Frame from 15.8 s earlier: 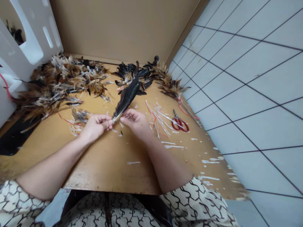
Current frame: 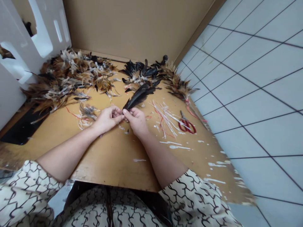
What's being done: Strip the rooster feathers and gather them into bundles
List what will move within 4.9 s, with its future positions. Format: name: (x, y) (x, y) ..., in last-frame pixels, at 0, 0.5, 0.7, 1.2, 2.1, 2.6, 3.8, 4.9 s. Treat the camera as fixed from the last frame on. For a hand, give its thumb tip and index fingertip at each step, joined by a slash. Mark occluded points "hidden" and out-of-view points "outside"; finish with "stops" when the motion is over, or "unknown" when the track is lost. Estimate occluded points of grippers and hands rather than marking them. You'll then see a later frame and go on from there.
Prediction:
bunch of long black feathers: (139, 96) (138, 96) (138, 96) (136, 97) (130, 93) (118, 82) (120, 75) (117, 74)
left hand: (125, 116)/(121, 115) (125, 118)/(121, 121) (126, 117)/(121, 119) (124, 116)/(120, 117) (121, 110)/(115, 111) (115, 103)/(110, 104) (114, 102)/(112, 104) (115, 99)/(111, 103)
right hand: (121, 108)/(124, 113) (122, 108)/(125, 114) (124, 106)/(126, 114) (126, 105)/(130, 111) (131, 103)/(131, 110) (120, 114)/(122, 118) (115, 115)/(116, 114) (119, 118)/(117, 112)

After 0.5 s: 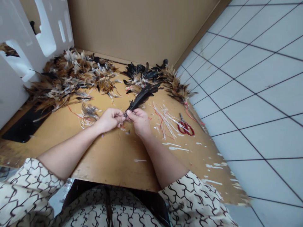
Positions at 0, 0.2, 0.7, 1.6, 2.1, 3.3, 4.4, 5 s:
bunch of long black feathers: (141, 98) (141, 98) (138, 98) (132, 95) (121, 83) (123, 77) (121, 76) (123, 77)
left hand: (127, 119)/(123, 122) (128, 118)/(123, 120) (125, 117)/(122, 118) (123, 111)/(117, 111) (117, 104)/(113, 105) stops
right hand: (124, 109)/(127, 115) (127, 107)/(128, 115) (129, 106)/(132, 112) (133, 104)/(132, 111) (122, 115)/(124, 118) (117, 115)/(118, 114) (121, 119)/(119, 113) (119, 114)/(121, 118)

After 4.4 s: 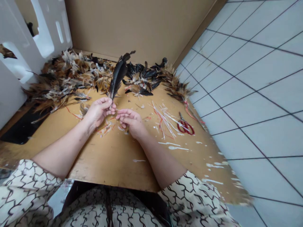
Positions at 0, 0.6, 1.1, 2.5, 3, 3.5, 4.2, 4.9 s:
bunch of long black feathers: (118, 76) (121, 77) (120, 78) (105, 83) (89, 79) (79, 75) (92, 72) (108, 84)
left hand: (115, 100)/(112, 104) (116, 101)/(112, 105) (111, 102)/(110, 100) (107, 101)/(107, 101) (95, 95)/(96, 94) (87, 91)/(89, 91) (99, 92)/(96, 93) (115, 101)/(109, 104)
right hand: (119, 118)/(118, 113) (116, 114)/(119, 118) (121, 115)/(123, 117) (120, 116)/(123, 117) (136, 110)/(137, 109) (137, 114)/(138, 116) (134, 113)/(136, 114) (109, 115)/(114, 117)

